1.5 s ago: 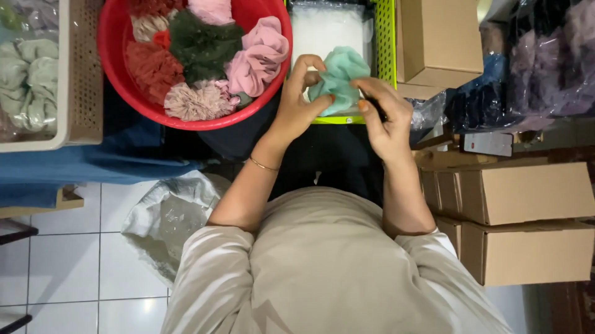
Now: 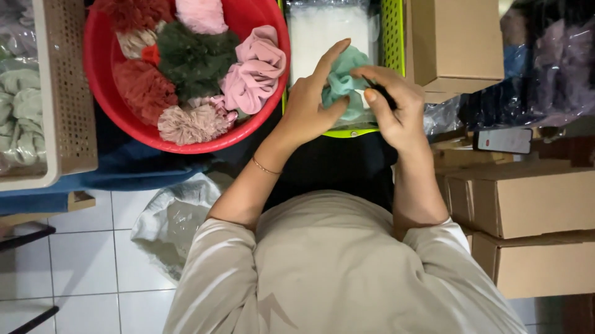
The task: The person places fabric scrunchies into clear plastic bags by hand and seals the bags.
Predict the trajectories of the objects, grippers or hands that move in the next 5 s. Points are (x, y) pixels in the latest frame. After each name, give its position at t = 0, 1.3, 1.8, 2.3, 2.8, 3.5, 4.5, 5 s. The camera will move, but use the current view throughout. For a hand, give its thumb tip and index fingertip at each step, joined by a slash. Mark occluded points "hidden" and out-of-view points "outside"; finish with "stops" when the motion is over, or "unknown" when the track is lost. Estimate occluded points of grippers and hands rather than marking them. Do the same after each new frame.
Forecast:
mint green fabric scrunchie: (346, 83) (347, 64) (346, 66) (348, 62) (342, 59) (352, 67) stops
small black thread snips: (382, 94) (368, 87) (400, 81) (383, 89) (370, 96) (384, 85) (383, 94) (395, 92)
left hand: (344, 99)/(348, 42) (342, 76)/(347, 26) (339, 76)/(344, 24) (343, 61)/(336, 18) (334, 58)/(334, 16) (345, 66)/(345, 19) (348, 76)/(347, 24) (348, 81)/(347, 26)
right hand: (367, 90)/(357, 72) (356, 82)/(349, 66) (389, 72)/(380, 59) (369, 81)/(362, 65) (354, 90)/(345, 75) (370, 81)/(360, 64) (369, 89)/(362, 74) (382, 82)/(373, 70)

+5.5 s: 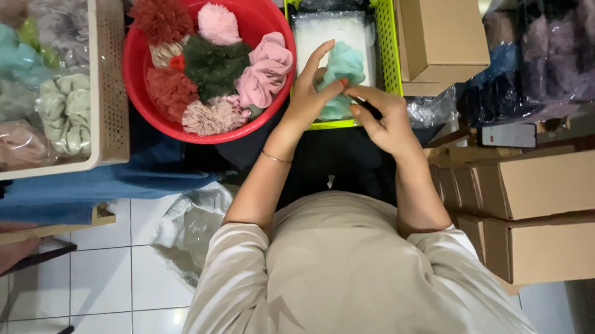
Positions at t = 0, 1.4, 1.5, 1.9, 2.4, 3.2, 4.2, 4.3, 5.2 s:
small black thread snips: (368, 108) (376, 106) (386, 99) (374, 109) (374, 101) (386, 95) (385, 100) (383, 98) (370, 91)
left hand: (346, 81)/(336, 42) (341, 88)/(340, 48) (342, 89)/(342, 48) (341, 81)/(340, 47) (344, 93)/(345, 48) (341, 93)/(343, 65) (339, 95)/(343, 88) (339, 98)/(341, 93) (344, 98)/(349, 86)
right hand: (353, 106)/(347, 92) (361, 100)/(354, 88) (369, 93)/(362, 78) (356, 106)/(349, 94) (357, 95)/(349, 82) (374, 88)/(365, 77) (370, 93)/(363, 81) (368, 91)/(360, 82) (357, 88)/(353, 77)

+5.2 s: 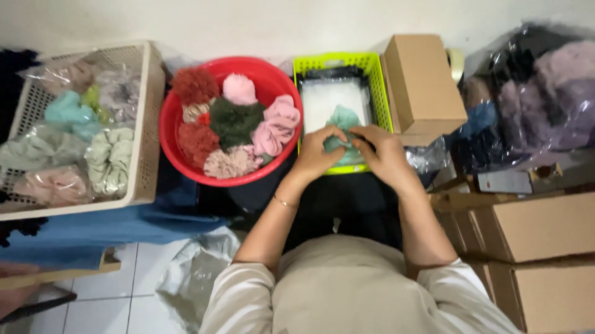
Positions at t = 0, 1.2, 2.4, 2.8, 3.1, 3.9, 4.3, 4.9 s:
mint green fabric scrunchie: (343, 135) (336, 135) (326, 132) (327, 134) (326, 140) (325, 148) (328, 143) (328, 143)
small black thread snips: (365, 143) (373, 133) hidden (359, 137) (350, 146) (356, 148) (360, 145) hidden
left hand: (343, 148)/(347, 139) (333, 139)/(332, 133) (327, 133)/(325, 120) (327, 140)/(328, 125) (331, 145)/(333, 135) unknown
right hand: (354, 141)/(350, 132) (361, 127)/(358, 117) (353, 126)/(346, 115) (347, 135)/(342, 125) (337, 146)/(334, 133) (343, 146)/(336, 140) (347, 145)/(343, 136) (356, 138)/(351, 136)

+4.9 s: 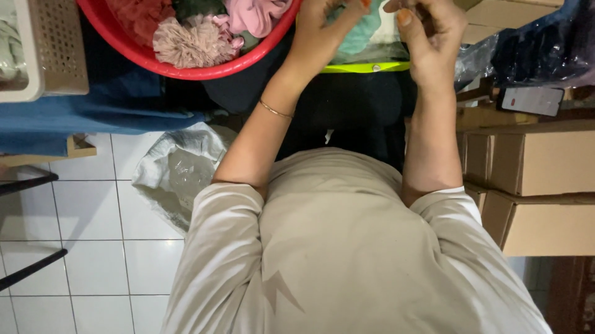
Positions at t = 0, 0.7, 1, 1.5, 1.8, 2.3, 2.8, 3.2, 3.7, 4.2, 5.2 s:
mint green fabric scrunchie: (356, 20) (357, 22) (360, 21) (357, 23) (357, 19) (359, 15) (364, 7) (361, 6) outside (360, 5) (365, 9)
small black thread snips: hidden hidden hidden (397, 38) (403, 33) (409, 28) (417, 19) (400, 30) (406, 28) (404, 33) (403, 38)
left hand: (364, 1)/(366, 10) (361, 21)/(356, 1) (363, 26)/(354, 7) (356, 15)/outside (352, 17)/outside (353, 17)/outside (360, 26)/outside outside/(361, 0) (352, 24)/outside (355, 35)/(364, 26) (357, 32)/outside
right hand: (405, 16)/(392, 11) (415, 7)/(408, 24) (409, 17)/(403, 25) (375, 40)/(366, 21) (382, 31)/(373, 9) (389, 18)/(378, 6) (400, 10)/outside (382, 29)/(368, 13) (379, 20)/(376, 2) (385, 23)/(377, 10) (384, 31)/(376, 12)

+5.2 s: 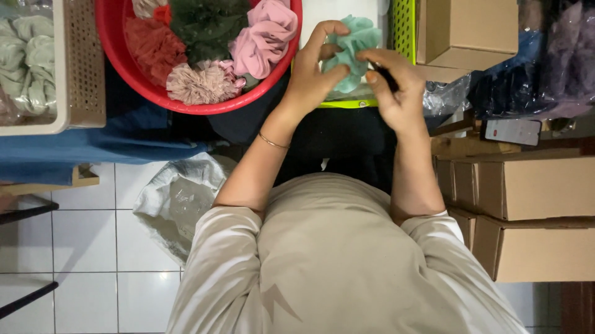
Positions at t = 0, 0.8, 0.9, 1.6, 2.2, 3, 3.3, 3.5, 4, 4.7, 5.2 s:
small black thread snips: (385, 76) (393, 84) (387, 78) (392, 71) (388, 75) (395, 79) (400, 71) (386, 77) (381, 76) (395, 81) (388, 75)
left hand: (345, 71)/(348, 36) (349, 58)/(353, 38) (345, 60)/(353, 39) (351, 60)/(358, 38) (355, 58)/(354, 42) (353, 53)/(358, 34) (352, 55)/(353, 32) (349, 59)/(348, 38) (353, 61)/(353, 47) (349, 54)/(356, 40) (349, 63)/(344, 48)
right hand: (368, 70)/(361, 55) (378, 75)/(369, 64) (374, 70)/(366, 55) (379, 61)/(370, 53) (374, 67)/(366, 53) (381, 71)/(371, 55) (387, 63)/(379, 44) (373, 68)/(364, 49) (367, 68)/(362, 45) (382, 67)/(371, 60) (376, 64)/(364, 49)

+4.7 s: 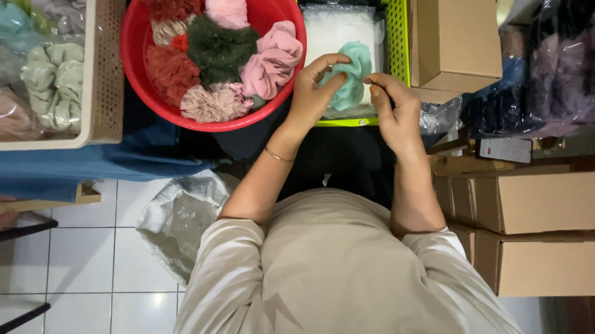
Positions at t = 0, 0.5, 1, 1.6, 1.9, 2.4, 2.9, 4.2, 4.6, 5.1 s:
mint green fabric scrunchie: (349, 75) (351, 75) (349, 73) (353, 71) (353, 67) (354, 65) (353, 68) (356, 79) (355, 91) (360, 86)
small black thread snips: (388, 98) (381, 93) (381, 96) (378, 96) (393, 98) (372, 109) (393, 98) (400, 98) (386, 105) (395, 108)
left hand: (345, 75)/(351, 63) (345, 82)/(341, 69) (344, 79)/(336, 65) (345, 83)/(344, 77) (348, 76)/(345, 83) (347, 83)/(342, 78) (346, 81)/(342, 57) (346, 95)/(353, 89) (347, 90)/(349, 95) (353, 95)/(356, 83)
right hand: (375, 86)/(365, 80) (370, 83)/(359, 71) (370, 90)/(359, 78) (367, 93)/(358, 81) (380, 90)/(371, 78) (357, 105)/(359, 74) (381, 91)/(369, 79) (390, 93)/(378, 75) (378, 102)/(365, 89) (383, 99)/(376, 89)

